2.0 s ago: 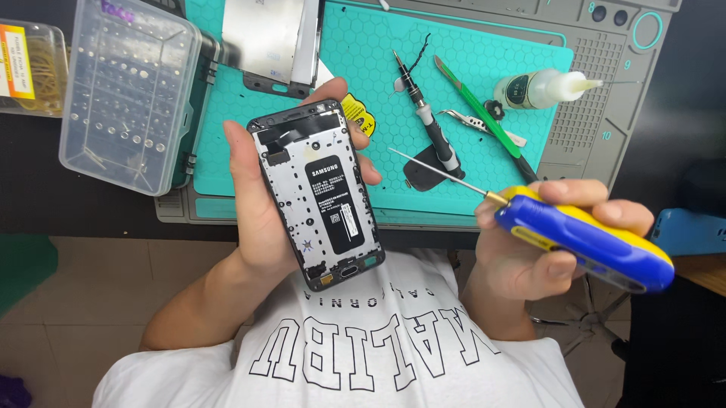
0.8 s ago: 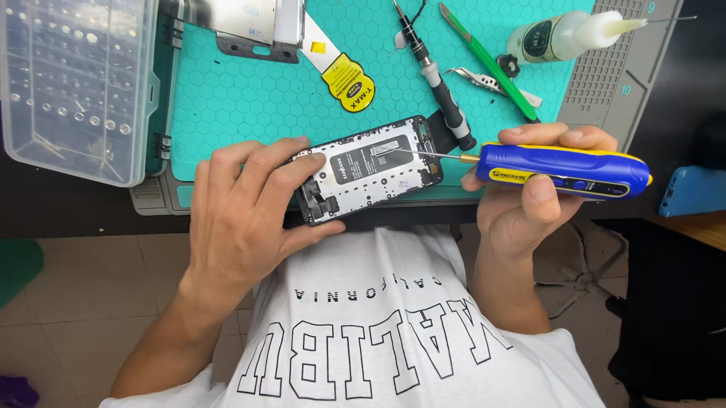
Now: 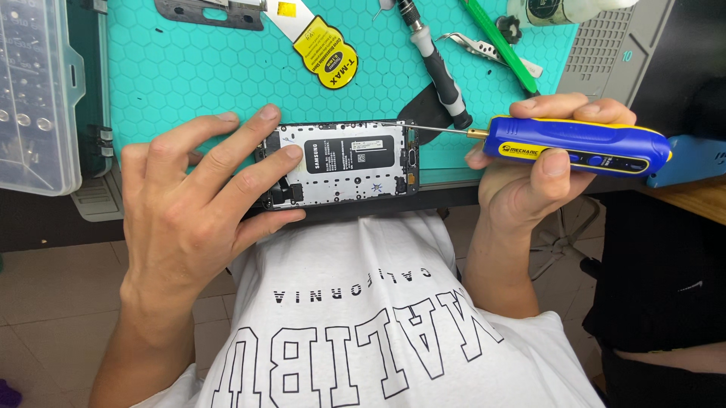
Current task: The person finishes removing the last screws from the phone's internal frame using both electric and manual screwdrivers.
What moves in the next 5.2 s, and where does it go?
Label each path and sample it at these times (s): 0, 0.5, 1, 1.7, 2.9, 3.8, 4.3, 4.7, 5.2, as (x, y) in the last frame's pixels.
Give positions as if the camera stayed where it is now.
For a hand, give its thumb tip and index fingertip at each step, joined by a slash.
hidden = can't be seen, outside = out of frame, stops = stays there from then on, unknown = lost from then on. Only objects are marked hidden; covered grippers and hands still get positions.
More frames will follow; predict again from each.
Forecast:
opened Samsung phone frame: (338, 164) (338, 163) (340, 163) (267, 167) (325, 133) (339, 120) stops
blue and yellow electric screwdriver: (571, 146) (568, 149) (562, 149) (573, 145) (574, 190) (547, 153) (553, 159) stops
left hand: (311, 206)/(293, 148) (309, 206)/(291, 149) (310, 208)/(294, 148) (189, 240)/(173, 48) (340, 165)/(328, 85) (292, 125)/(316, 88) (290, 131)/(318, 95) stops
right hand: (557, 146)/(583, 114) (551, 153)/(582, 119) (546, 160)/(577, 120) (570, 152)/(599, 113) (562, 203)/(601, 159) (536, 154)/(571, 117) (539, 162)/(578, 124) stops

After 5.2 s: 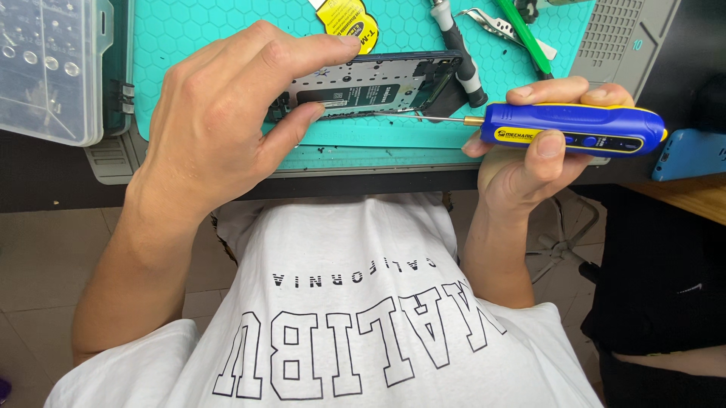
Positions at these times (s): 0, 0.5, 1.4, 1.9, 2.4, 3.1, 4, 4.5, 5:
blue and yellow electric screwdriver: (567, 128) (563, 130) (545, 130) (531, 132) (520, 133) (500, 133) (477, 136) (476, 139) (484, 138)
left hand: (312, 96)/(343, 49) (312, 98)/(341, 50) (305, 96)/(338, 46) (312, 99)/(340, 45) (298, 86)/(345, 41) stops
right hand: (554, 131)/(591, 94) (551, 131)/(586, 96) (530, 136)/(564, 99) (513, 141)/(555, 101) (503, 142)/(544, 99) (479, 147)/(522, 99) (452, 148)/(494, 103) (456, 152)/(496, 107) (464, 149)/(503, 106)

